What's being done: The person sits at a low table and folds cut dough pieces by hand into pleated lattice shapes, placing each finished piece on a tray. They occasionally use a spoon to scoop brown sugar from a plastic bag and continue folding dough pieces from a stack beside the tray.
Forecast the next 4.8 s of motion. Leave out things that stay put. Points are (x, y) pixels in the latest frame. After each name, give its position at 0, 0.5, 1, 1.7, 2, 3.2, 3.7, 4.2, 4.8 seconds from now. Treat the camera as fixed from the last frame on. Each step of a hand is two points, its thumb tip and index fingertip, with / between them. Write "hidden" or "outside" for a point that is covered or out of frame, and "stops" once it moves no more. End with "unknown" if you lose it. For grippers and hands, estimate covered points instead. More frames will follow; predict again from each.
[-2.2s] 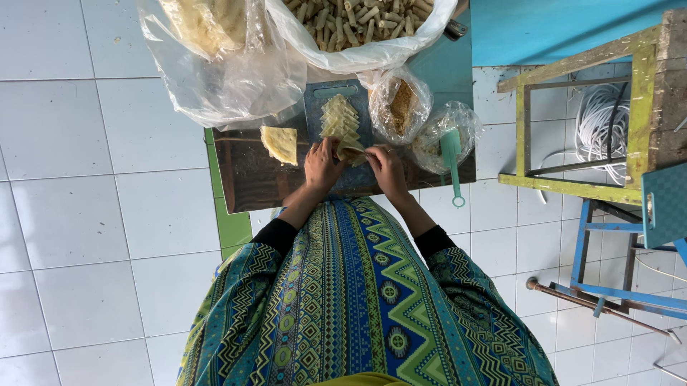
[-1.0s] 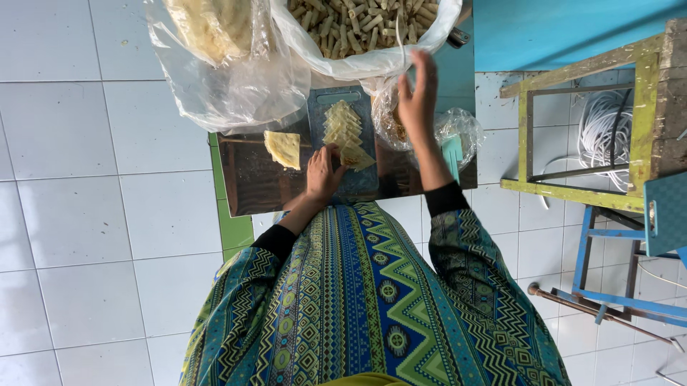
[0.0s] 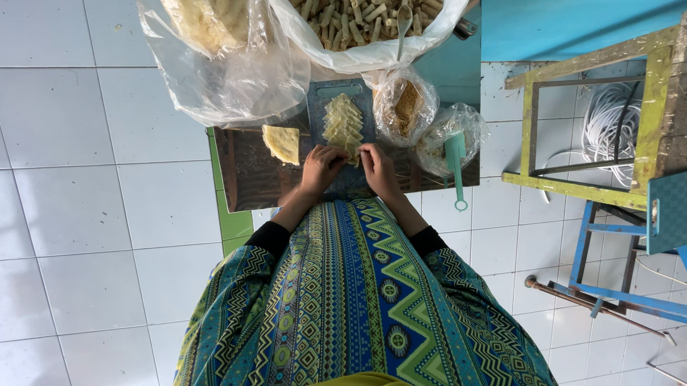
left hand: (344, 162)/(345, 156) (343, 161)/(346, 151) (346, 154)/(341, 152) (343, 155)/(345, 152) (346, 161)/(335, 156) (347, 150)/(342, 148) (331, 137)/(326, 128) (337, 138)/(328, 131) (343, 135)/(335, 134)
right hand: (362, 153)/(361, 148) (359, 165)/(354, 153) (355, 150)/(355, 144) (351, 153)/(352, 147) (350, 160)/(360, 155) (357, 146)/(360, 143) (362, 145)/(357, 132) (433, 43)/(434, 31) (399, 112)/(404, 106)

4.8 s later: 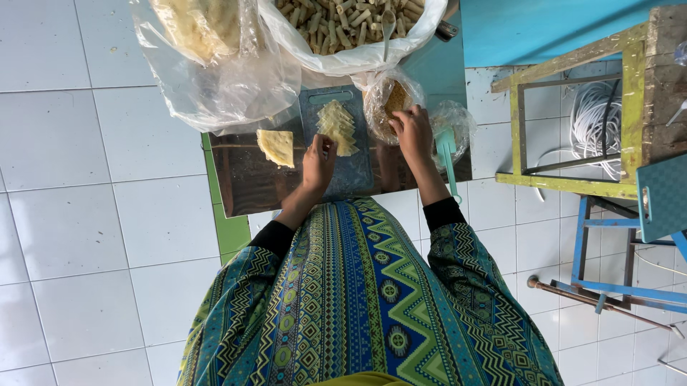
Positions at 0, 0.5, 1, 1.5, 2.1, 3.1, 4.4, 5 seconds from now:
small white plastic spoon: (388, 31) (388, 32) (402, 65) (403, 124) (371, 143) (410, 114) (403, 106) (403, 106)
left hand: (336, 141)/(329, 141) (331, 146)/(326, 147) (336, 152)/(329, 152) (333, 154)/(325, 156) (332, 163)/(323, 146) (327, 160)/(320, 145) (327, 160)/(326, 157) (326, 165)/(328, 161)
right hand: (389, 116)/(394, 109) (381, 40)/(398, 39) (421, 70)/(421, 64) (417, 133)/(417, 128) (395, 152)/(392, 147) (422, 132)/(423, 125) (332, 159)/(332, 153) (334, 161)/(335, 152)

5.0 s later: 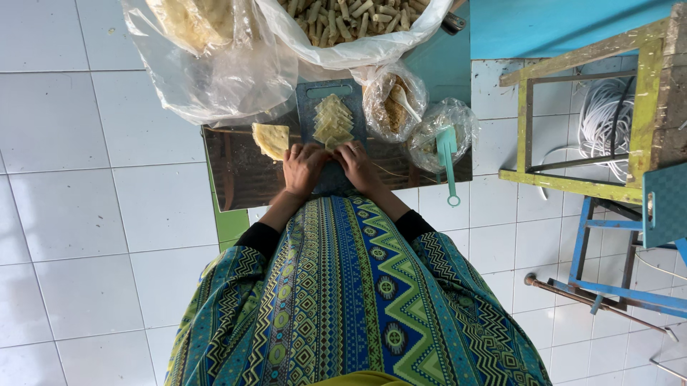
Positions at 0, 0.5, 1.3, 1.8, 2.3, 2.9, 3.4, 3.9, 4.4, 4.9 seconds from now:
thin triangular dough piece: hidden hidden hidden hidden hidden (335, 147) (339, 147) (340, 147) (342, 146) (350, 148)
left hand: (325, 157)/(328, 154) (332, 146)/(326, 145) (331, 144)/(328, 132) (324, 136)/(317, 125) (345, 148)/(342, 136) (325, 142)/(313, 130) (328, 144)/(322, 141) (327, 142)/(322, 139) (335, 145)/(325, 136) (355, 142)/(348, 131)
right hand: (334, 154)/(334, 145) (336, 147)/(338, 141) (337, 140)/(341, 133) (337, 152)/(338, 144) (418, 69)/(421, 72) (405, 101)/(424, 97) (415, 95)/(420, 92) (402, 104)/(411, 100) (419, 101)/(420, 97) (414, 105)/(416, 102)

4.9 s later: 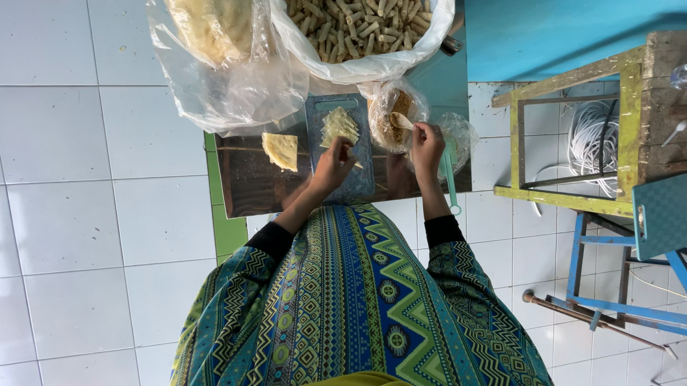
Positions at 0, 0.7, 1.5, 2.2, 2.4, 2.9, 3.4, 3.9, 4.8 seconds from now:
small white plastic spoon: (404, 122) (356, 158) (350, 162) (404, 119) stops
thin triangular dough piece: (352, 162) (343, 163) (340, 163) stops
left hand: (356, 156)/(350, 145) (337, 168)/(330, 155) (341, 173)/(329, 154) (327, 173)/(324, 159) (331, 179)/(324, 162) (330, 179)/(331, 170) (331, 169)/(331, 169) (331, 167)/(328, 166) (329, 163)/(328, 163)
right hand: (414, 121)/(415, 119) (369, 160)/(369, 156) (364, 164)/(364, 160) (369, 151)/(374, 144) (348, 171)/(353, 164) (340, 178)/(341, 168) (338, 174)/(340, 166) (339, 169)/(339, 159) (340, 164)/(340, 158)

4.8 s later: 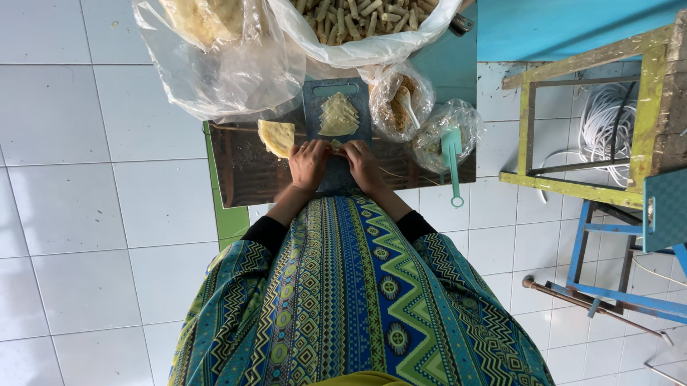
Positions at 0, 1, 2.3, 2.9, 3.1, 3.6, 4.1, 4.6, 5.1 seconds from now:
thin triangular dough piece: (337, 148) (337, 145) (353, 131) hidden hidden hidden hidden hidden hidden
thin triangular dough piece: hidden hidden hidden (344, 119) (355, 110) (345, 143) stops
left hand: (330, 149)/(329, 148) (331, 146)/(329, 143) (326, 128)/(318, 124) (327, 118)/(321, 117) (324, 121)/(320, 115) (335, 144)/(328, 136) (346, 141)/(331, 141) (338, 142)/(327, 134) (339, 147)/(331, 143)
right hand: (341, 150)/(341, 143) (337, 142)/(339, 138) (354, 124)/(351, 125) (333, 124)/(338, 116) (355, 106)/(356, 103) (350, 151)/(347, 142) (385, 134)/(389, 123) (408, 116)/(418, 107) (411, 117)/(413, 112)

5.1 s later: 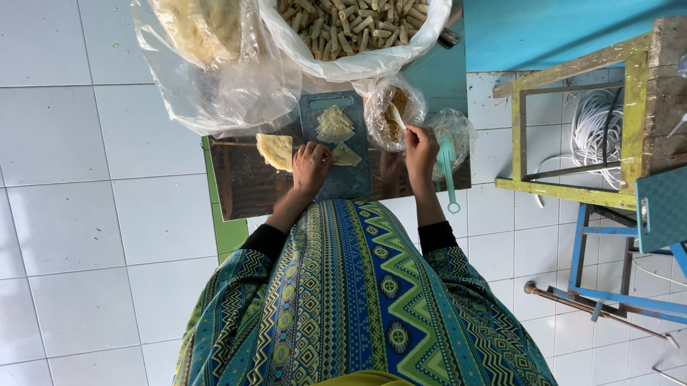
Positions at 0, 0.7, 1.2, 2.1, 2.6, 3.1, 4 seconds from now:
small white plastic spoon: (397, 117) (383, 138) (353, 159) (351, 158) (353, 158) (418, 120) (403, 119)
left hand: (336, 158)/(328, 154) (338, 162)/(327, 147) (341, 165)/(330, 145) (345, 167)/(330, 149) (345, 172)/(332, 150) (338, 169)/(331, 152) (338, 169)/(340, 163)
right hand: (406, 127)/(407, 122) (402, 151)/(400, 146) (372, 166)/(370, 159) (378, 168)/(370, 163) (374, 161)/(372, 158) (427, 133)/(434, 129) (350, 159)/(349, 154)

